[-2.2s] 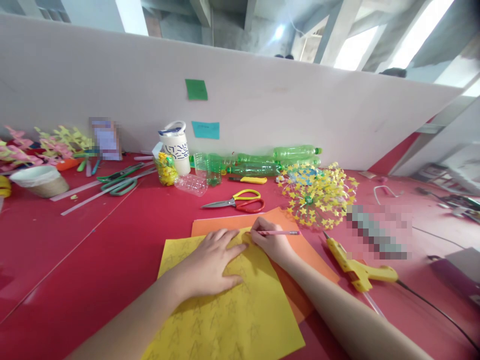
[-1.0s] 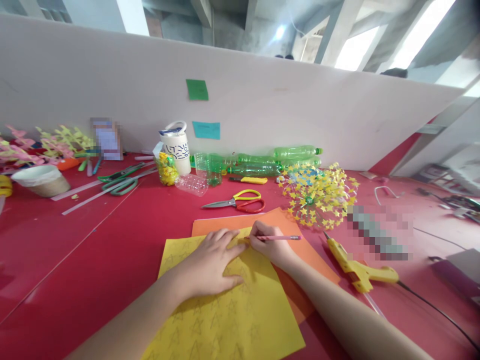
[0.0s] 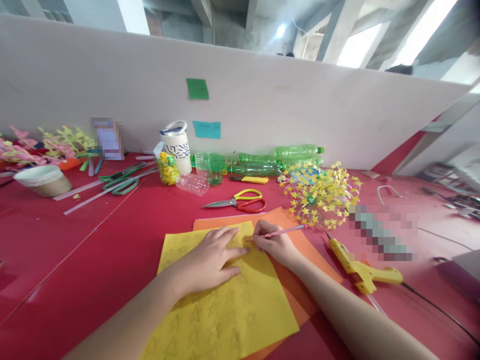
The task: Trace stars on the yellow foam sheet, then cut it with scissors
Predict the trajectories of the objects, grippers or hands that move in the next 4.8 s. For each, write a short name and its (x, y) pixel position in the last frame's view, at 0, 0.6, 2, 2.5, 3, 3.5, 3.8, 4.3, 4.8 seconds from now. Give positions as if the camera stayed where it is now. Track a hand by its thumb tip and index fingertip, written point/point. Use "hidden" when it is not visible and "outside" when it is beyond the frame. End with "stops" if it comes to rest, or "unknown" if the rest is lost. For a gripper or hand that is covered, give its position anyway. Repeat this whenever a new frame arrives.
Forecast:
yellow foam sheet: (220, 294) hidden (220, 294) (220, 294) (220, 294) (220, 294) (220, 294) (220, 294) (216, 283)
pink pencil: (278, 232) (277, 232) (277, 236) (274, 237) (279, 236) (277, 240) (276, 242) (283, 234) (282, 238)

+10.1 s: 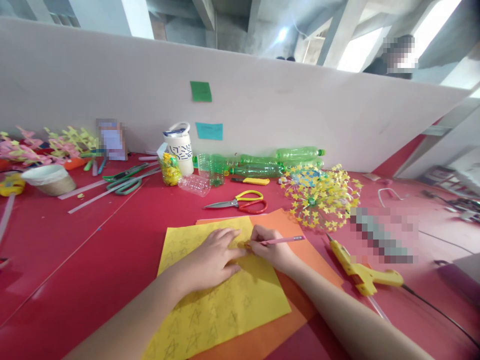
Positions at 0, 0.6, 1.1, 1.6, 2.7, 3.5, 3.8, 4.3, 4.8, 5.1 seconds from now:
pink pencil: (277, 241) (282, 247) (280, 242) (280, 241) (282, 240) (278, 247) (278, 247) (282, 245) (280, 253) (279, 253)
left hand: (238, 266)/(249, 252) (239, 264)/(242, 239) stops

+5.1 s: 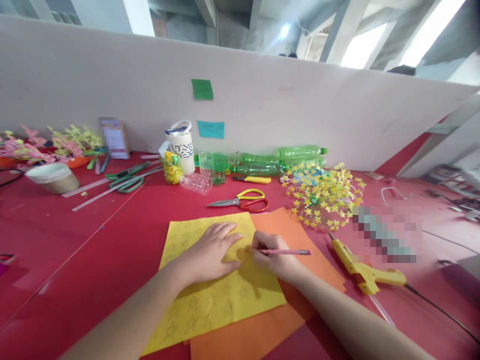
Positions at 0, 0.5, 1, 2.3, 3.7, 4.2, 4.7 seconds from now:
yellow foam sheet: (217, 274) (211, 266) stops
pink pencil: (281, 251) (285, 248) (280, 244) (281, 241) (280, 249) (282, 251) (280, 255)

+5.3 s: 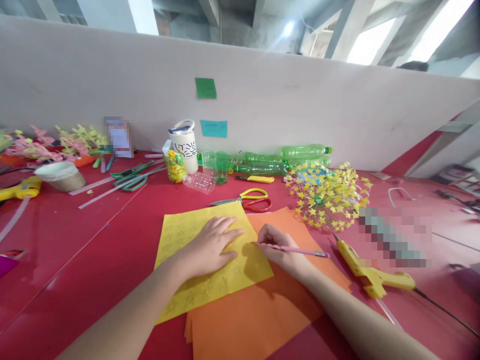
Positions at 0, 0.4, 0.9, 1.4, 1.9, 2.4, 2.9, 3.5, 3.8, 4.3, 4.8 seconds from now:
pink pencil: (293, 250) (284, 249) (281, 247) (281, 247) (285, 248) (285, 248) (279, 254) (284, 254) (285, 254) (283, 261) (289, 241)
left hand: (238, 252)/(244, 233) (242, 264)/(246, 235) unknown
right hand: (261, 248)/(262, 245) (257, 256)/(259, 254) (256, 256)/(260, 255) (257, 249)/(259, 250) (260, 255)/(264, 254) (259, 257)/(263, 255) (254, 257)/(256, 257) (259, 254)/(262, 254) (261, 254)/(264, 253) (261, 263)/(261, 262) (259, 241)/(261, 249)

